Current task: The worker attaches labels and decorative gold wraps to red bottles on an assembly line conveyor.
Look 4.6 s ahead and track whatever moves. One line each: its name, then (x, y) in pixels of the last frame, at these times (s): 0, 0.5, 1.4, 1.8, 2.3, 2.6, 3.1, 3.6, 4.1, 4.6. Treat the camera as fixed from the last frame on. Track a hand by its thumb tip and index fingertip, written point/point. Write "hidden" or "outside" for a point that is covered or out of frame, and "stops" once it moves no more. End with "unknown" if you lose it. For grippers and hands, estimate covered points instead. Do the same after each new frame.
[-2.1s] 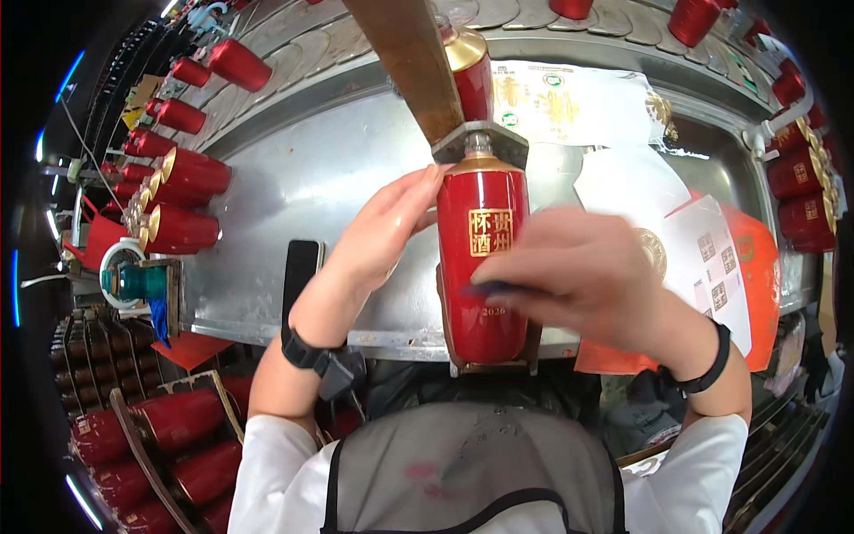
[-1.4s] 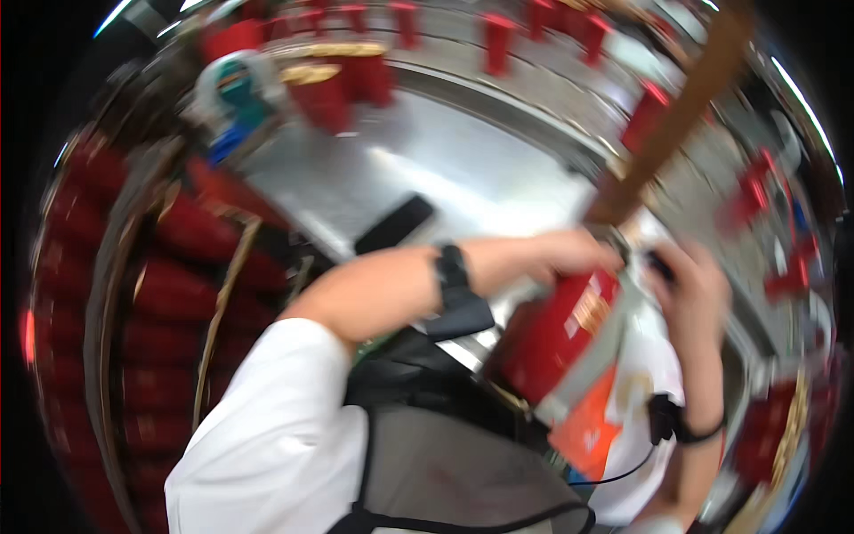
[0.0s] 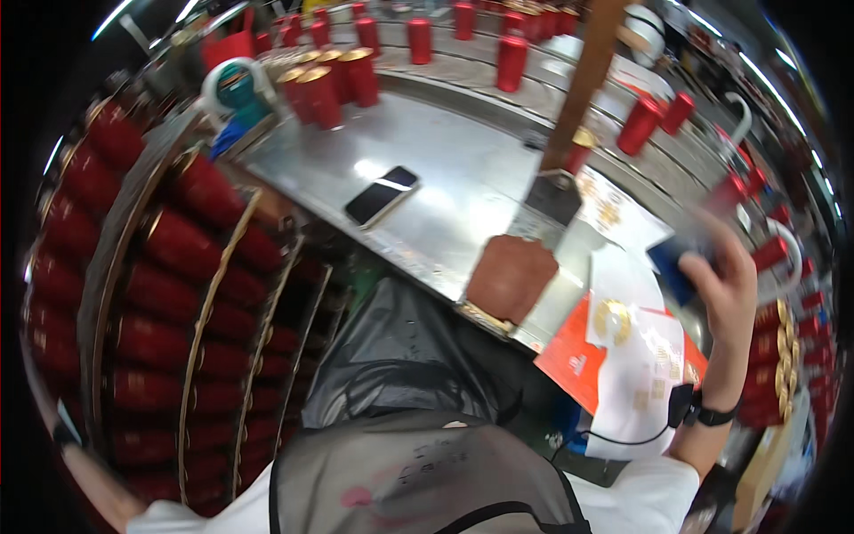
red bottle with gold shoulder: (578, 151) (578, 151) (578, 151) (518, 119) (467, 190) (455, 206) (440, 181) (449, 179) (447, 198) (439, 201)
blue scraper: (677, 264) (737, 359) (665, 362) (644, 340) (661, 326) (664, 306) (706, 291) (675, 320) (581, 312) (462, 252)
gold ring-shaped wrap: (612, 322) (612, 322) (612, 322) (619, 323) (632, 304) (636, 291) (681, 263) (650, 283) (563, 238) (445, 168)
right hand: (688, 255)/(689, 217) (760, 321)/(737, 333) (656, 317)/(655, 325) (625, 308)/(652, 291) (636, 299)/(646, 306) (639, 289)/(650, 298) (698, 250)/(695, 257) (669, 270)/(664, 278) (573, 254)/(573, 231) (458, 189)/(471, 157)

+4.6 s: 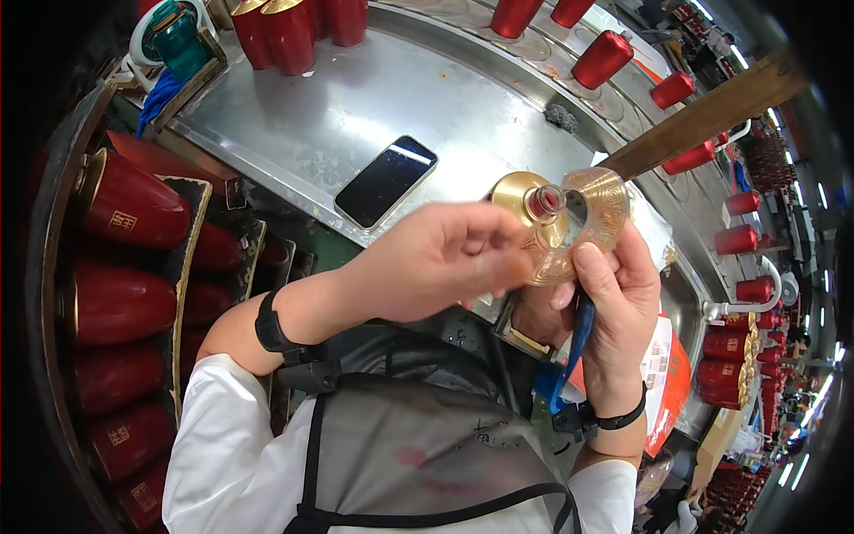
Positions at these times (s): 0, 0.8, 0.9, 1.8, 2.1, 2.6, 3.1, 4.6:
red bottle with gold shoulder: (523, 207) (523, 207) (523, 207) (523, 207) (523, 207) (523, 207) (531, 220) (518, 231)
blue scraper: (579, 336) (560, 298) (559, 300) (558, 298) (561, 301) (567, 295) (569, 292) (546, 269)
gold ring-shaped wrap: (578, 227) (540, 221) (540, 221) (539, 216) (541, 215) (541, 215) (534, 211) (512, 207)
left hand: (519, 263)/(531, 262) (517, 221)/(498, 215) (515, 218)/(497, 212) (516, 204)/(502, 200) (505, 195)/(498, 181) (514, 182)/(515, 161) (536, 227)/(525, 171) (491, 221)/(501, 161)
right hand: (581, 252)/(584, 194) (560, 232)/(568, 208) (559, 231)/(567, 208) (552, 230)/(562, 213) (554, 230)/(564, 205) (557, 227)/(564, 203) (563, 214)/(563, 193) (535, 205)/(530, 192)

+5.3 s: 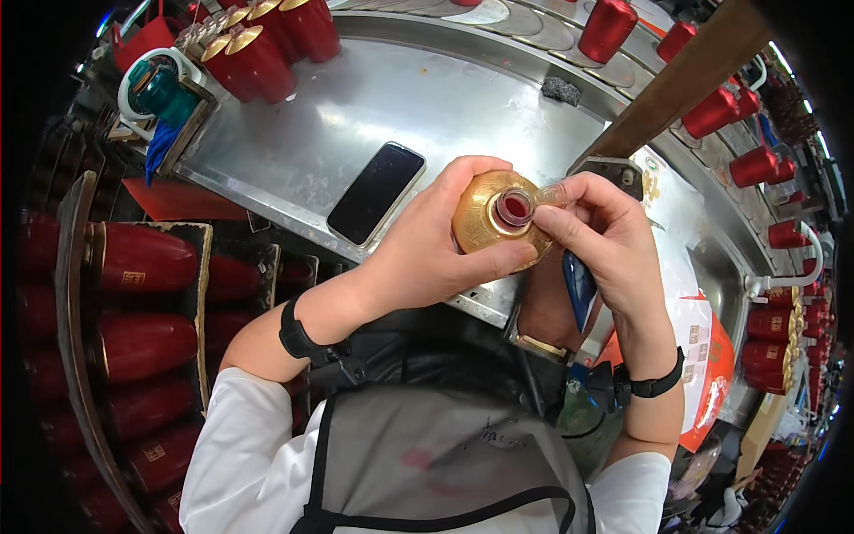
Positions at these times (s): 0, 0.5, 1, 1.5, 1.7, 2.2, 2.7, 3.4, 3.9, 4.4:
red bottle with gold shoulder: (499, 224) (496, 223) (490, 215) (480, 239) (478, 234) (474, 234) stops
blue scraper: (578, 287) (579, 285) (571, 291) (584, 295) (551, 316) (559, 308) (564, 313) (567, 303) (563, 305) (569, 253)
gold ring-shaped wrap: (507, 218) (504, 219) (497, 213) (485, 238) (485, 232) stops
left hand: (517, 256)/(510, 176) (502, 253)/(508, 157) (513, 266)/(514, 166) (466, 296)/(521, 201) (466, 292)/(500, 181) (489, 270)/(484, 168) (488, 268)/(467, 164) (487, 275)/(470, 169) (491, 275)/(468, 167) (497, 279)/(483, 170)
right hand: (539, 218)/(541, 203) (537, 214)/(542, 207) (531, 218)/(539, 216) (545, 226)/(547, 200) (504, 264)/(515, 205) (528, 228)/(509, 204) (530, 239)/(510, 209) (540, 229)/(518, 198) (541, 231)/(513, 196) (565, 260)/(570, 226)

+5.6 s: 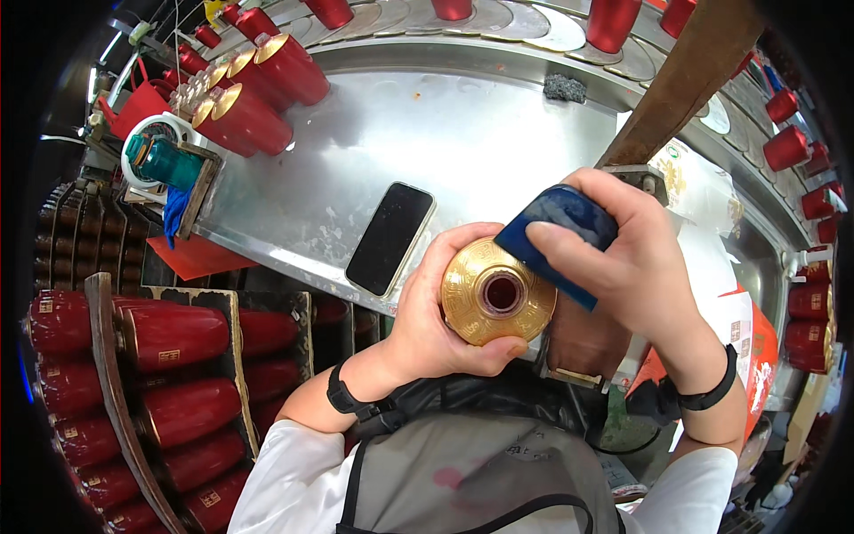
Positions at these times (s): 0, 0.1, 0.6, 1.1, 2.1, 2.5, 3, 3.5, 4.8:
red bottle with gold shoulder: (498, 292) (501, 292) (505, 282) (516, 277) (496, 281) (504, 275) (482, 255) (506, 268) (510, 272)
blue scraper: (558, 240) (566, 238) (607, 286) (557, 346) (566, 343) (556, 317) (445, 356) (517, 380) (539, 322)
gold ring-shaped wrap: (498, 292) (501, 292) (507, 279) (525, 269) (511, 270) (516, 268) (484, 247) (510, 264) (518, 266)
left hand: (519, 345)/(491, 229) (524, 346)/(496, 231) (518, 352)/(503, 220) (528, 335)/(522, 219) (518, 322)/(472, 191) (523, 327)/(505, 214) (527, 295)/(434, 215) (516, 338)/(525, 221) (529, 329)/(515, 214)
right hand: (549, 231)/(560, 219) (549, 227)/(560, 212) (619, 284)/(611, 265) (569, 345)/(538, 332) (561, 341)/(548, 321) (555, 322)/(530, 295) (487, 358)/(458, 352) (530, 379)/(503, 353) (543, 338)/(522, 306)

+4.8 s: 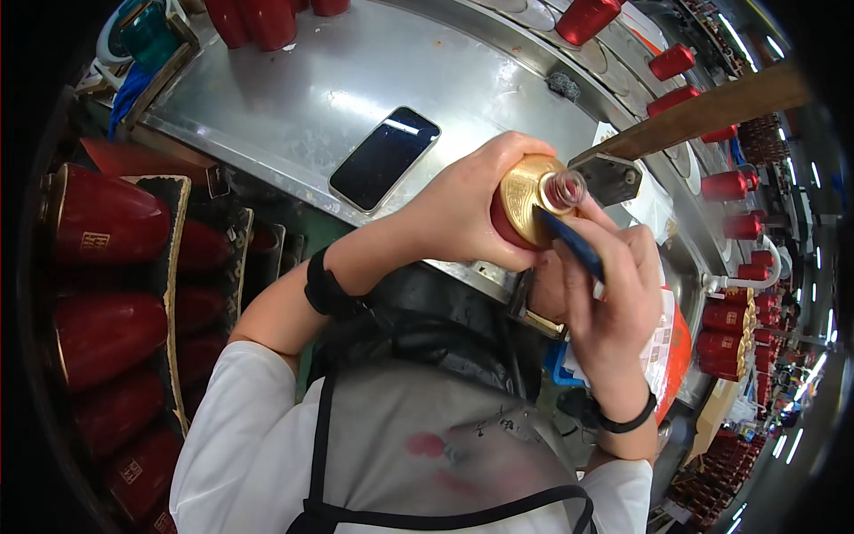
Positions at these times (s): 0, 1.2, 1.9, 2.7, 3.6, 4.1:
red bottle with gold shoulder: (531, 203) (535, 204) (532, 201) (534, 199) (544, 206) (561, 201)
blue scraper: (571, 242) (585, 243) (610, 272) (528, 275) (568, 251) (558, 271)
gold ring-shaped wrap: (540, 199) (546, 199) (549, 194) (543, 194) (550, 204) (564, 199)
left hand: (534, 259)/(552, 156) (535, 258)/(561, 160) (545, 246)/(519, 114) (557, 238)/(525, 144) (551, 261)/(550, 153) (561, 241)/(559, 149)
right hand: (564, 260)/(568, 222) (577, 260)/(578, 225) (585, 272)/(586, 246) (532, 272)/(523, 242) (556, 272)/(560, 229) (568, 286)/(565, 239)

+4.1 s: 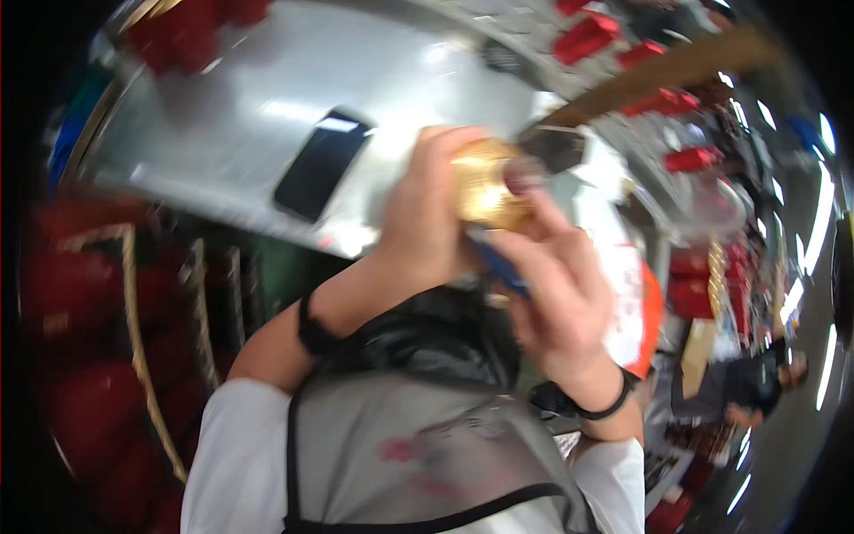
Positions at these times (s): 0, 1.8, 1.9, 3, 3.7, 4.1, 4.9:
red bottle with gold shoulder: (490, 187) (458, 186) (463, 189) (456, 190) (455, 198) (453, 193) (456, 191)
blue scraper: (498, 262) (492, 232) (490, 232) (471, 280) (474, 259) (473, 235) (455, 263)
gold ring-shaped wrap: (492, 184) (461, 184) (465, 187) (458, 187) (456, 194) (454, 189) (458, 186)
left hand: (498, 225)/(478, 135) (479, 219)/(457, 138) (481, 219)/(457, 139) (468, 245)/(447, 148) (457, 248)/(454, 149) (463, 233)/(444, 145) (455, 236)/(452, 130)
right hand: (511, 273)/(498, 230) (493, 264)/(510, 236) (493, 261)/(510, 233) (489, 284)/(486, 254) (484, 271)/(477, 238) (477, 261)/(478, 224) (471, 268)/(471, 241)

